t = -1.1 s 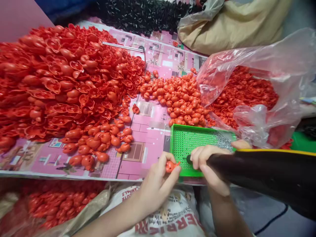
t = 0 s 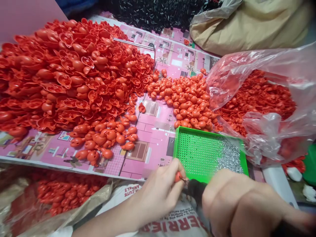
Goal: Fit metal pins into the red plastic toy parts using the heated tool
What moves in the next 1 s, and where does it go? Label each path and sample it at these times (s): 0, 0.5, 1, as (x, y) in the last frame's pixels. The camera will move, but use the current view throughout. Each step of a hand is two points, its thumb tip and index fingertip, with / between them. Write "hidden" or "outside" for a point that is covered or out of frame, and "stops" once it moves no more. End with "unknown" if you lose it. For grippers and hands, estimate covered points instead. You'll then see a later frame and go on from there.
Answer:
black and yellow electric tool: (247, 214) (279, 198) hidden
left hand: (180, 178)/(182, 178) (130, 124)/(125, 121) (153, 121)/(153, 118)
right hand: outside (262, 199)/(259, 207) unknown

